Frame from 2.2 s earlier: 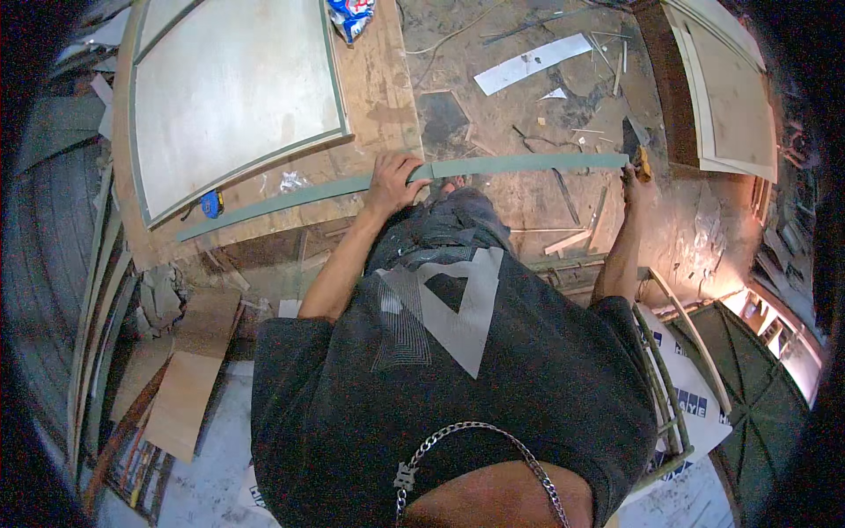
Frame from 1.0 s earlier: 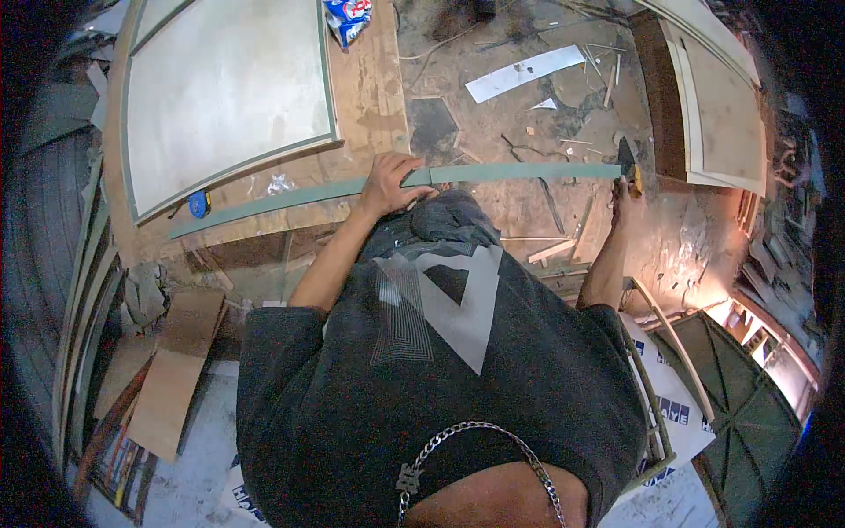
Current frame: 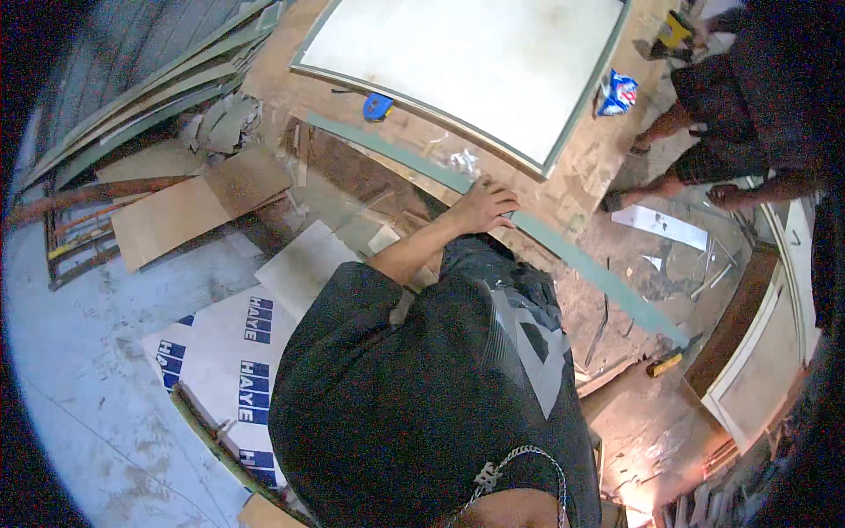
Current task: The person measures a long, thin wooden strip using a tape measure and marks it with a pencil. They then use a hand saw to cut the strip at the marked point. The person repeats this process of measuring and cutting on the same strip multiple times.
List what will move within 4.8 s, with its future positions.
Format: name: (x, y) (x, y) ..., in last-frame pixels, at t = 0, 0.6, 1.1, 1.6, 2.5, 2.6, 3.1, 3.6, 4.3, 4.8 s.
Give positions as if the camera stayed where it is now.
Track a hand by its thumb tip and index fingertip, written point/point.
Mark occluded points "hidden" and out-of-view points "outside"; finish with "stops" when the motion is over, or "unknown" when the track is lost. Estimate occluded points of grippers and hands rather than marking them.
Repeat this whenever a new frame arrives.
long green wooden strip: (528, 224) (477, 193) (460, 186) (503, 219) (516, 201) (517, 202) (535, 223) (509, 217) (526, 229) (526, 229)
short green wooden strip: (409, 158) (439, 167) (393, 137) (410, 139) (600, 56) stops
hand saw with yellow handle: (671, 359) (613, 361) (609, 348) (597, 334) (628, 302) (631, 303) (640, 331) (632, 345) (622, 331) (618, 365)
blue and yellow tape measure: (376, 107) (376, 107) (376, 107) (376, 107) (376, 107) (376, 107) (376, 107) (376, 107) (382, 106) (343, 109)
left hand: (510, 227)/(517, 207) (368, 152)/(371, 137) (313, 131)/(311, 116) (326, 130)/(322, 124) (341, 122)/(334, 117) (344, 120)/(334, 115) (353, 124)/(347, 118) (365, 130)/(351, 120) (392, 122)/(378, 96) (356, 109)/(336, 103)
right hand: (657, 356)/(662, 366) (624, 342)/(622, 353) (607, 333)/(603, 336) (604, 323)/(595, 325) (636, 295)/(633, 297) (637, 296)/(634, 298) (641, 309)/(643, 314) (641, 344)/(638, 346) (629, 318)/(630, 325) (632, 361)/(625, 362)

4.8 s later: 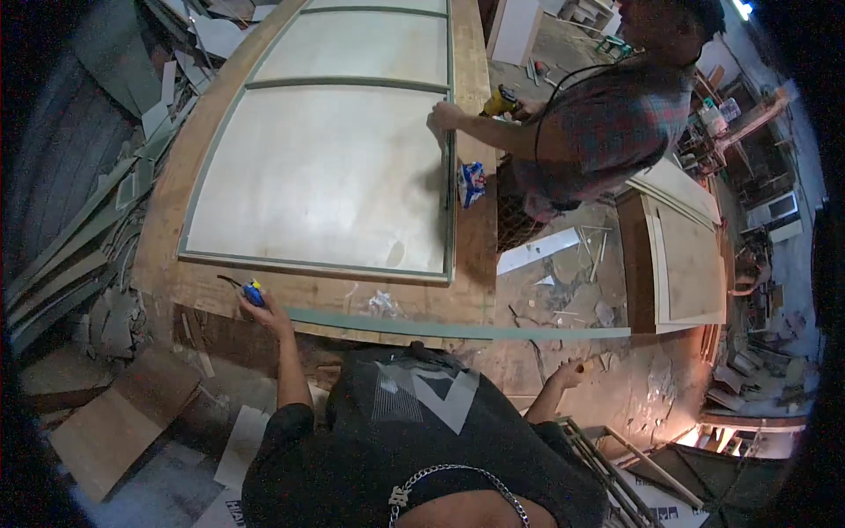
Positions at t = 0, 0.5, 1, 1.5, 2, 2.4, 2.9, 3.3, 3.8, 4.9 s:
hand saw with yellow handle: (577, 367) (594, 358) (617, 367) (562, 429) hidden hidden hidden hidden hidden hidden
blue and yellow tape measure: (253, 294) (244, 303) (249, 302) (414, 339) (478, 411) (474, 419) (442, 417) (398, 409) (366, 395) (510, 368)
left hand: (262, 291)/(239, 289) (232, 299)/(229, 300) (236, 298)/(237, 292) (401, 318)/(425, 331) (486, 387)/(481, 385) (477, 401)/(467, 399) (449, 405)/(434, 401) (404, 390)/(400, 398) (316, 334)/(321, 345) (238, 296)/(234, 304)
right hand: (584, 357)/(580, 362) (580, 388)/(584, 397) (650, 446)/(667, 430) (567, 454)/(575, 436) (457, 419)/(488, 403) (460, 422)/(478, 414) (428, 423)/(453, 407) (384, 416)/(407, 403) (373, 407)/(380, 389) (521, 376)/(520, 357)

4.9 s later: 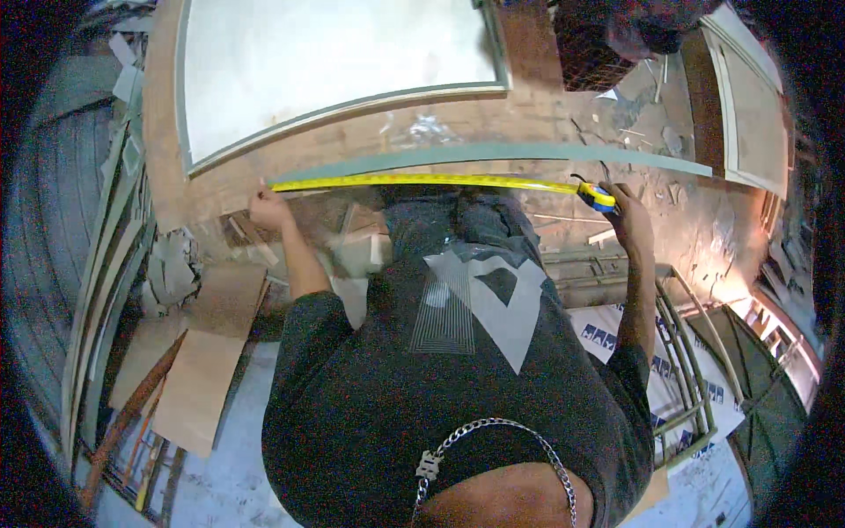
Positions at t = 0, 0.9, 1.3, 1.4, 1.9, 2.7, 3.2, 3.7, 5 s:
blue and yellow tape measure: (597, 198) (632, 170) (628, 161) (629, 162) (616, 156) (567, 172) (560, 171) (552, 167) (559, 140)
right hand: (606, 208)/(604, 184) (637, 177)/(636, 158) (635, 170)/(636, 153) (634, 170)/(635, 152) (630, 175)/(625, 152) (583, 187)/(572, 156) (563, 190)/(561, 164) (562, 183)/(563, 161) (561, 148)/(587, 139)

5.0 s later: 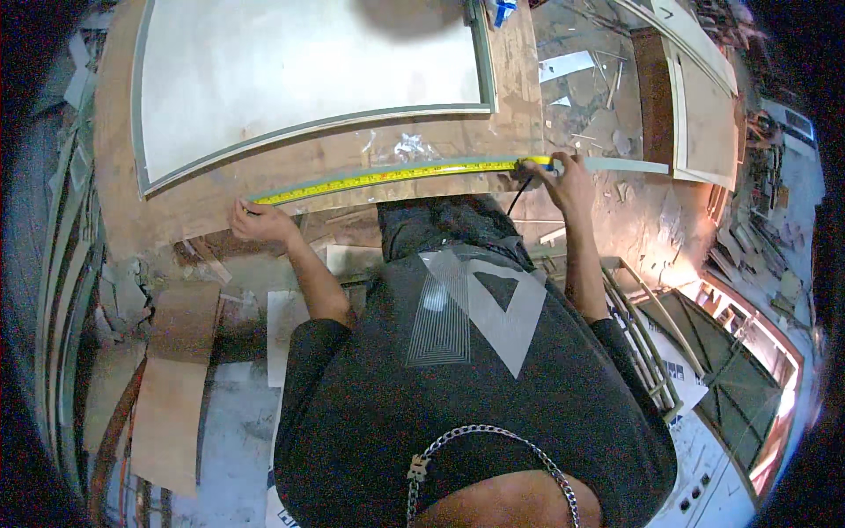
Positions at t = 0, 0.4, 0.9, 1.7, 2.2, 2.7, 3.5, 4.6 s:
long green wooden strip: (465, 162) (472, 158) (524, 162) (567, 167) (572, 168) stops
hand saw with yellow handle: (560, 185) (605, 214) (654, 242) (583, 180) (577, 183) (568, 179) (568, 176) (563, 182)
blue and yellow tape measure: (537, 164) (541, 164) (583, 175) (614, 181) (630, 181) (630, 181) (629, 181) (629, 189)
left hand: (244, 200)/(240, 200) (250, 192)/(245, 191) (306, 167)/(297, 165) (371, 157)/(359, 148) (390, 156)/(380, 151) (393, 156)/(383, 146) (407, 160)/(413, 152) (423, 127)/(410, 142)
right hand: (535, 168)/(558, 158) (631, 226)/(643, 224) (669, 268)/(670, 267) (587, 234)/(591, 226) (581, 224)/(585, 217) (571, 221)/(573, 215) (569, 216)/(572, 209) (564, 226)/(568, 221)

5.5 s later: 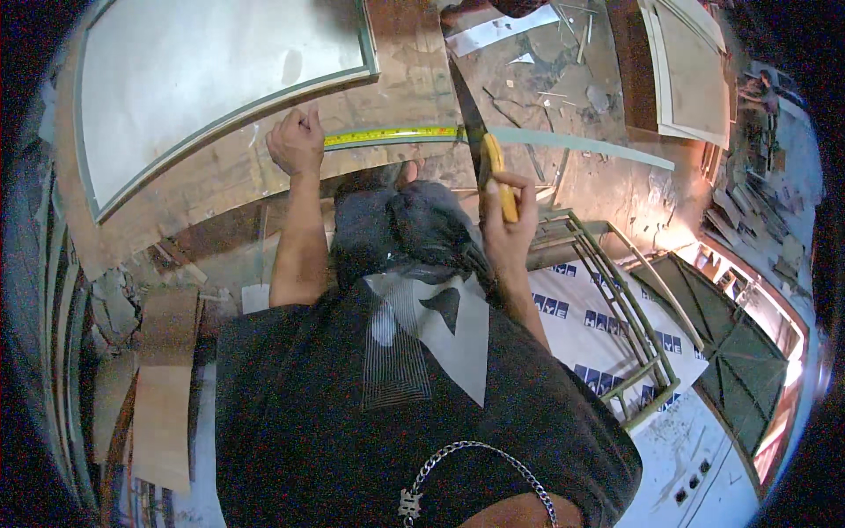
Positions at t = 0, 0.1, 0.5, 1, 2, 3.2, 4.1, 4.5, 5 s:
long green wooden strip: (508, 135) (512, 135) (518, 136) (508, 137) (505, 135) (505, 136) (498, 124) (478, 132) (479, 117)
hand saw with yellow handle: (482, 140) (490, 141) (498, 139) (488, 139) (481, 132) (480, 130) (570, 87) (509, 87) (501, 92)
blue and yellow tape measure: (462, 135) (464, 135) (344, 162) (327, 162) (345, 164) (345, 164) (336, 156) (319, 178) (237, 357)
left hand: (317, 108)/(306, 126) (316, 109)/(306, 126) (317, 108)/(307, 126) (317, 108)/(306, 128) (317, 109)/(307, 129) (318, 110)/(308, 130) (314, 108)/(301, 123) (294, 153)/(285, 166) (65, 409)/(67, 423)
right hand: (495, 187)/(501, 182) (506, 187)/(513, 181) (516, 188)/(523, 182) (503, 185)/(509, 179) (492, 179)/(499, 172) (493, 167)/(499, 164) (522, 141)/(542, 109) (508, 138)/(506, 122) (504, 135)/(508, 116)

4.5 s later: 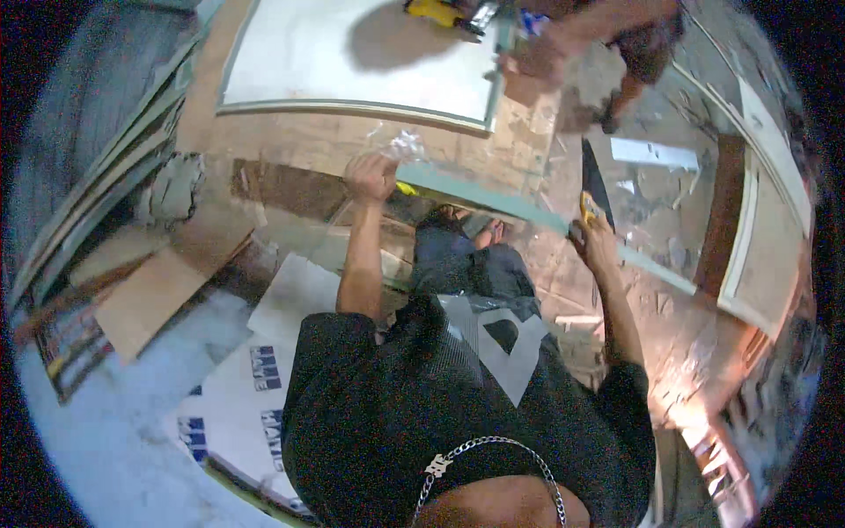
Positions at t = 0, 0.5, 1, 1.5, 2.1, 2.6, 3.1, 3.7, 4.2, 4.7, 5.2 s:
long green wooden strip: (548, 219) (556, 208) (541, 214) (543, 230) (527, 243) (521, 230) (572, 236) (567, 241) (566, 240) (566, 240) (552, 232)
hand saw with yellow handle: (593, 195) (583, 195) (568, 212) (566, 227) (562, 230) (572, 216) (601, 211) (620, 276) (614, 288) (641, 361) (595, 259)
blue and yellow tape measure: (407, 190) (275, 245) (144, 153) (243, 117) stops
left hand: (398, 158)/(386, 164) (116, 179)/(108, 189) unknown
right hand: (573, 239)/(577, 225) (569, 233)/(580, 218) (550, 244)/(559, 228) (544, 257)/(554, 254) (537, 262)/(547, 254) (544, 256)/(550, 243) (576, 250)/(584, 231) (596, 326)/(610, 323) (590, 345)/(602, 344) (613, 378)/(619, 381) (633, 273)/(619, 266)

